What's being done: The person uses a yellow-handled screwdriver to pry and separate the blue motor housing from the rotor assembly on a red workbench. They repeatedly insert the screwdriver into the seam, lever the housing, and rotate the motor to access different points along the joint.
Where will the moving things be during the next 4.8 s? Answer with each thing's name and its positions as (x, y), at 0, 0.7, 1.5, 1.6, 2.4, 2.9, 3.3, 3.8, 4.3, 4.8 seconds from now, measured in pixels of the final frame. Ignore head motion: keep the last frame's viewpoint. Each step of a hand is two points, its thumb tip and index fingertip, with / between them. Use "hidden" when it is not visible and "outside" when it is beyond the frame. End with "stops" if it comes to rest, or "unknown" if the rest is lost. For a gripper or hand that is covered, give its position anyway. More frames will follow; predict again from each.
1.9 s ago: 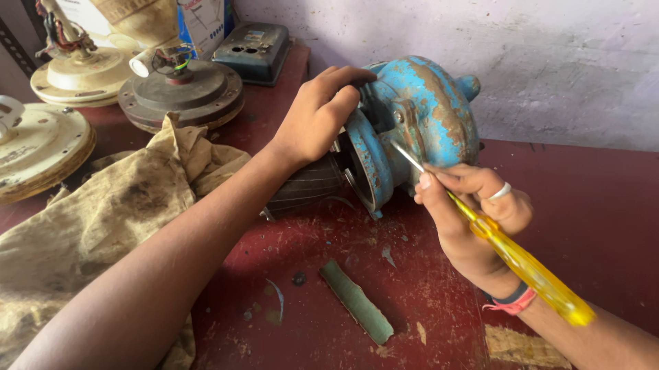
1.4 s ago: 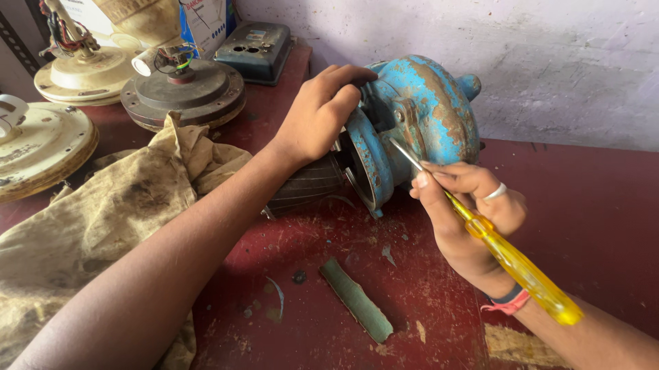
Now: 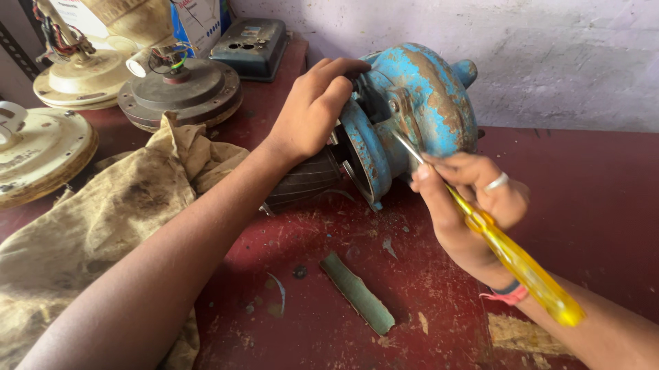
yellow-handled screwdriver: (486, 227) (490, 226) (491, 230) (485, 225) (482, 237) (444, 240) (449, 255) (445, 243) (498, 232) (460, 261)
left hand: (342, 82)/(364, 65) (341, 81)/(363, 67) (341, 80)/(364, 66) (341, 81)/(365, 65) (342, 81)/(366, 64) (345, 81)/(367, 64) (343, 80)/(366, 64) (343, 72)/(358, 67) (334, 79)/(349, 96) (336, 83)/(354, 86)
right hand: (424, 167)/(438, 172) (429, 168)/(443, 176) (425, 170)/(438, 175) (423, 169)/(438, 175) (418, 177)/(437, 181) (404, 184)/(419, 187) (401, 186)/(413, 191) (402, 183)/(418, 187) (466, 164)/(462, 170) (421, 192)/(432, 191)

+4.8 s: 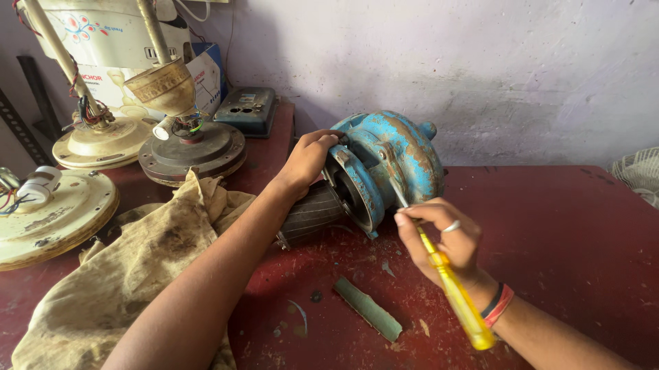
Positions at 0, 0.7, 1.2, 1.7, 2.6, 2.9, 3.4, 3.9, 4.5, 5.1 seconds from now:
yellow-handled screwdriver: (441, 262) (458, 253) (449, 249) (450, 255) (457, 240) (461, 245) (446, 238) (454, 249) (447, 254) (449, 253)
left hand: (333, 136)/(345, 137) (335, 135)/(347, 139) (334, 136)/(348, 141) (333, 136)/(347, 139) (333, 136)/(347, 139) (333, 135)/(348, 138) (336, 135)/(347, 150) (335, 135)/(347, 143) stops
right hand: (407, 214)/(415, 212) (420, 208)/(420, 209) (414, 205)/(412, 210) (409, 201)/(408, 211) (419, 198)/(411, 213) (417, 199)/(410, 215) (414, 203)/(408, 213) (411, 205)/(408, 216) stops

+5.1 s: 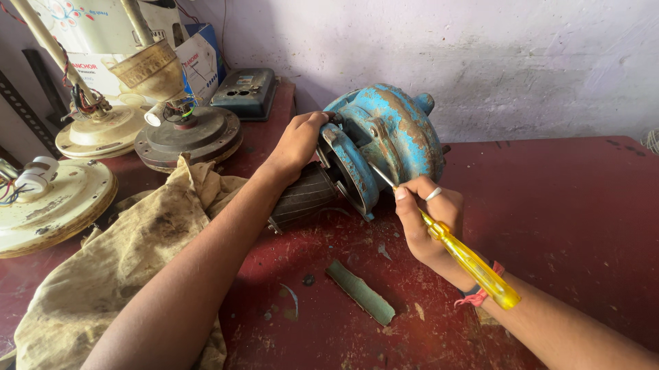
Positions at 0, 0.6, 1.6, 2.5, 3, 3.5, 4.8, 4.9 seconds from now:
yellow-handled screwdriver: (443, 234) (441, 235) (446, 236) (428, 234) (442, 235) (432, 232) (427, 236) (427, 233)
right hand: (398, 187)/(400, 196) (398, 190)/(398, 198) (397, 190)/(398, 198) (391, 191)/(393, 192) (396, 187)/(399, 195) (391, 189)/(396, 195) (392, 184)/(394, 173) (393, 183)/(395, 168)

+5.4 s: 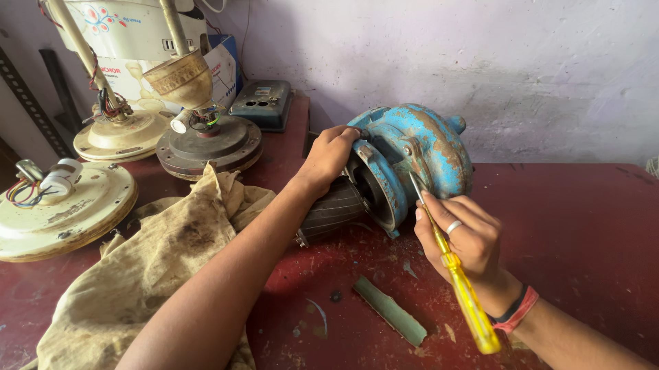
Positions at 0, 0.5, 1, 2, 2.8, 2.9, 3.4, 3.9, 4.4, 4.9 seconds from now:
yellow-handled screwdriver: (452, 262) (446, 257) (447, 256) (465, 264) (457, 253) (456, 253) (443, 243) (453, 256) (450, 269) (446, 263)
right hand: (420, 206)/(421, 190) (423, 206)/(426, 193) (424, 205)/(424, 191) (431, 204)/(432, 195) (421, 196)/(418, 200) (421, 197)/(418, 199) (417, 193)/(418, 195) (420, 200)/(420, 204) (416, 205)/(418, 211) (416, 198)/(417, 204)

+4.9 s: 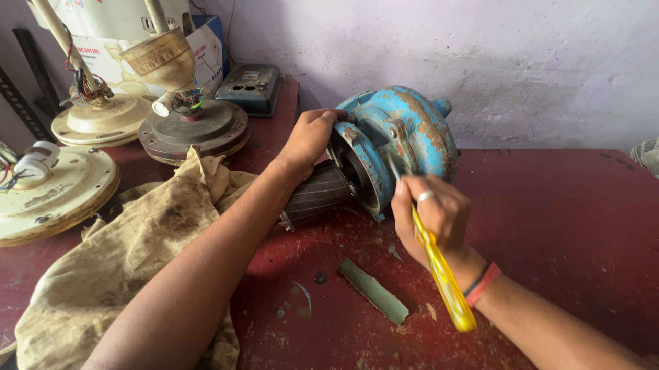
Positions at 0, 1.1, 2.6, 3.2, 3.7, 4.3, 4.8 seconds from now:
yellow-handled screwdriver: (429, 244) (432, 242) (442, 239) (454, 221) (448, 222) (546, 244) (541, 230)
blue motor housing with rotor: (381, 153) (382, 152) (382, 153) (382, 153) (381, 153) (386, 155) (417, 142)
left hand: (332, 115)/(349, 117) (335, 114)/(349, 118) (335, 114)/(350, 118) (334, 114)/(350, 118) (334, 116)/(350, 119) (338, 114)/(344, 114) (307, 54)/(280, 21)
right hand: (401, 180)/(402, 186) (402, 182)/(403, 188) (411, 175)/(404, 180) (409, 174)/(404, 179) (409, 175)/(404, 178) (481, 181)/(472, 184) (494, 183)/(486, 186)

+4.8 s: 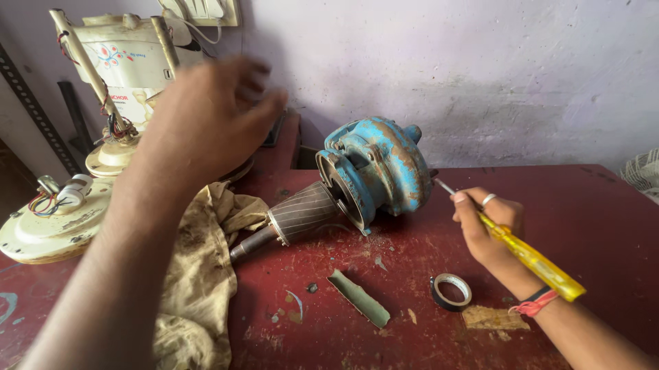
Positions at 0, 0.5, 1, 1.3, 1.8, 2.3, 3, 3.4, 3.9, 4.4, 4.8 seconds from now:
stained beige cloth: (196, 272) (176, 290) (324, 281) (333, 298) (330, 291) (327, 281) (319, 276) (324, 276) stops
left hand: (278, 97)/(259, 73) (218, 191)/(186, 200) (367, 153)/(353, 130) (373, 188)/(360, 168) (365, 173)/(358, 139) (356, 164)/(354, 150) (371, 167)/(353, 160) (376, 177)/(354, 165) (374, 184)/(363, 177) (375, 160)/(363, 169) (368, 172)/(354, 159)
right hand: (462, 195)/(457, 198) (456, 195)/(453, 200) (455, 195)/(451, 202) (453, 192)/(449, 199) (452, 193)/(448, 198) (451, 195)/(445, 201) (454, 195)/(446, 202) (455, 197)/(446, 204) stops

